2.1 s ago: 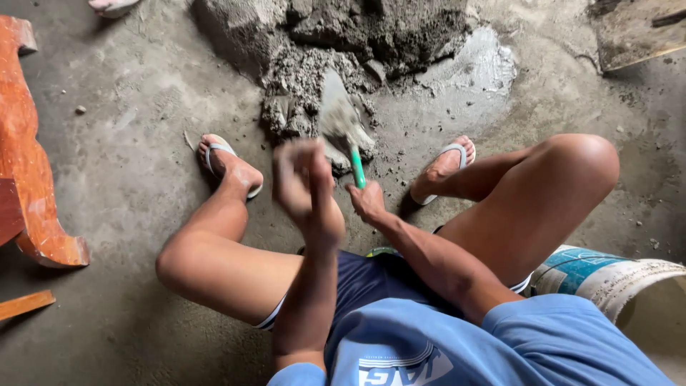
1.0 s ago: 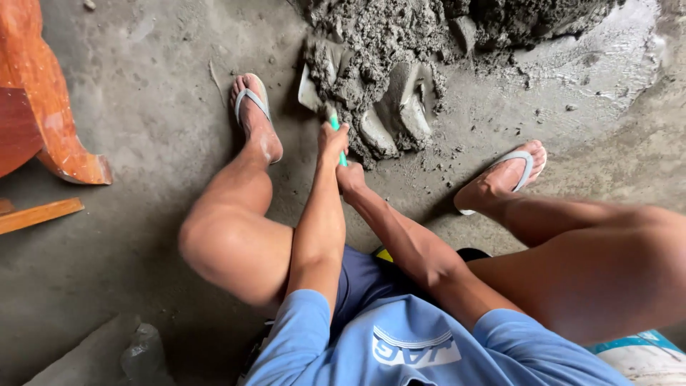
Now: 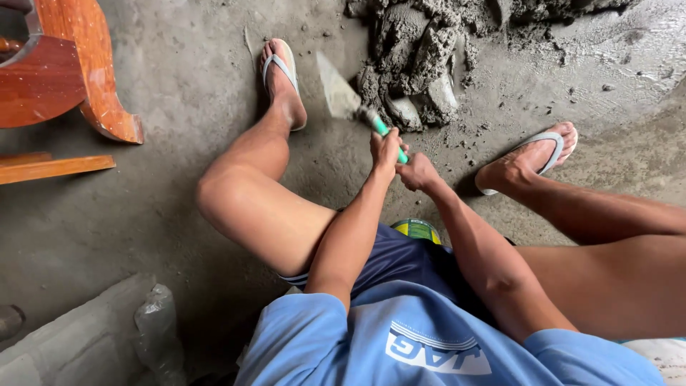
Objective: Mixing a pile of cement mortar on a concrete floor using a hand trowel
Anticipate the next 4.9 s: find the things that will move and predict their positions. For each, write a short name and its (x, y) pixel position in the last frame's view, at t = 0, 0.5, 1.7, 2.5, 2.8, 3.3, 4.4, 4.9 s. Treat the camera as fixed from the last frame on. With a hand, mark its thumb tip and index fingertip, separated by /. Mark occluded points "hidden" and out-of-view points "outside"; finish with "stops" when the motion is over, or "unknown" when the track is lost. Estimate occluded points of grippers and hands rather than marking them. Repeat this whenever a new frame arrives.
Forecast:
hand trowel with green handle: (362, 112) (412, 92) (412, 125) (389, 121) (410, 150) (428, 127) (470, 4) (432, 71)
left hand: (397, 131)/(392, 134) (429, 127)/(408, 112) (420, 142)/(433, 165) (400, 124)/(414, 129) (438, 143)/(442, 154) (452, 123)/(450, 140) (189, 58)/(208, 74) (216, 60)/(224, 55)
right hand: (395, 168)/(401, 177) (413, 154)/(408, 159) (410, 196)/(410, 206) (409, 178)/(422, 175) (453, 176)/(470, 171) (466, 140)/(474, 147) (476, 7)/(458, 36) (473, 97)/(483, 119)

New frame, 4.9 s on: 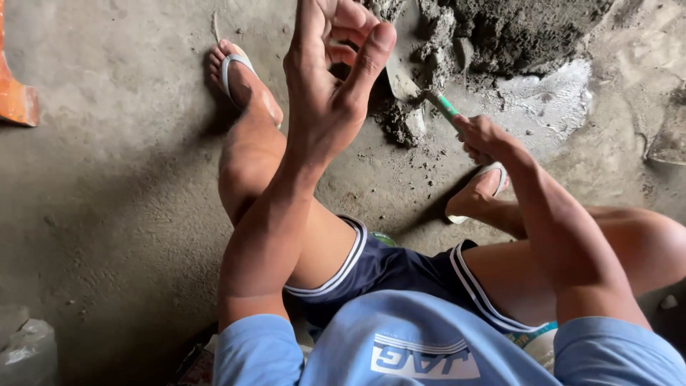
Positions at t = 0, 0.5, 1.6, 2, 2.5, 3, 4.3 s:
hand trowel with green handle: (422, 92) (489, 19) (483, 25) (426, 117) (444, 39) (417, 127) (399, 147)
left hand: (383, 31)/(363, 29) (388, 28)/(373, 27) (390, 25)/(387, 22) (353, 6)/(355, 17) outside/(337, 6) outside/(352, 7) (343, 52)/(332, 62)
right hand: (456, 120)/(463, 140) (507, 66)/(511, 56) (503, 80)/(501, 72) (446, 147)/(450, 146) (476, 79)/(472, 71) (437, 163)/(444, 155) (422, 181)/(424, 167)

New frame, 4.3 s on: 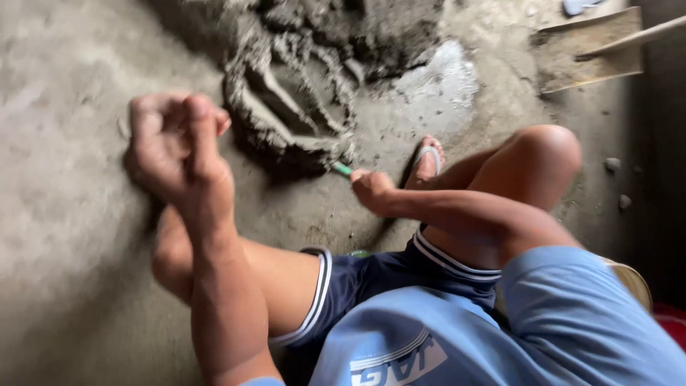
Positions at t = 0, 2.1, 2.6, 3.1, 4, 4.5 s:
hand trowel with green handle: (332, 165) (336, 161) (346, 226) (324, 169) (279, 163) (283, 219)
right hand: (366, 185)/(362, 173) (384, 200)/(383, 185) (372, 220)/(390, 220) (350, 193)/(365, 196) (301, 176)/(308, 187) (301, 234)/(318, 236)

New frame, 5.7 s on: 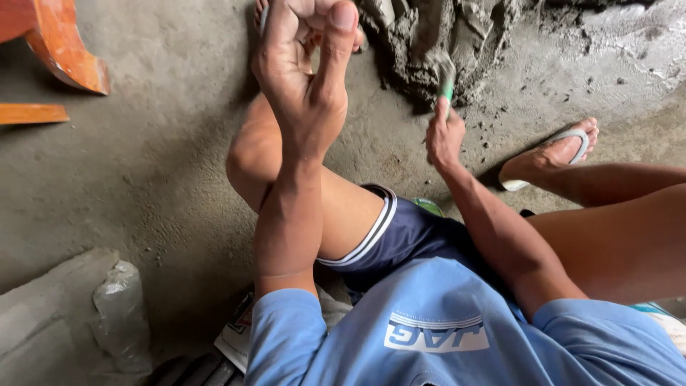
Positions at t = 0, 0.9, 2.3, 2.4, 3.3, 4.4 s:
hand trowel with green handle: (446, 77) (373, 98) (396, 30) (365, 55) (456, 64) (443, 92)
left hand: (343, 9)/(344, 24) (319, 5)/(325, 20) (360, 19)/(357, 27) (347, 18)/(344, 30) outside outside
right hand: (441, 99)/(429, 117) (381, 131)/(388, 139) (391, 79)/(394, 80) (362, 92)/(366, 93) (452, 81)/(446, 98) (474, 128)/(483, 126)

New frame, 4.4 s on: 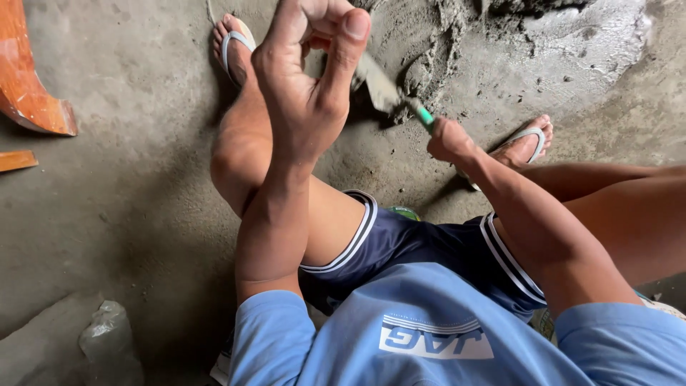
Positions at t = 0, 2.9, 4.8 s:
hand trowel with green handle: (405, 102) (428, 116) (441, 102)
left hand: (355, 17)/(354, 25) (341, 28)/(341, 32) unknown
right hand: (438, 134)/(446, 131) (466, 138)/(477, 140) (466, 102)/(446, 84)

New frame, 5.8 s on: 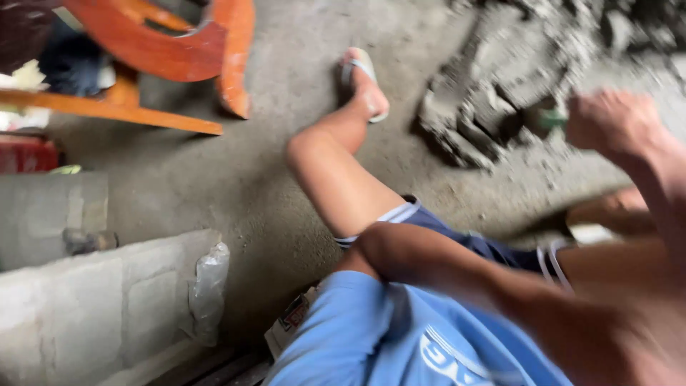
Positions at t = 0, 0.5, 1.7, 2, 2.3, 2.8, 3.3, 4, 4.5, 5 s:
hand trowel with green handle: (544, 118) (529, 80) (463, 123) (462, 137) (406, 145) (459, 84) (480, 115) (465, 98) (522, 95) (444, 207)
right hand: (519, 92)/(519, 75) (579, 110)/(591, 89) (559, 117)/(571, 92) (563, 105)/(579, 76) (552, 107)/(564, 80) (537, 118)/(555, 93) (564, 97)/(588, 70) (557, 114)/(580, 108) (526, 114)/(533, 123) (455, 218)/(466, 230)

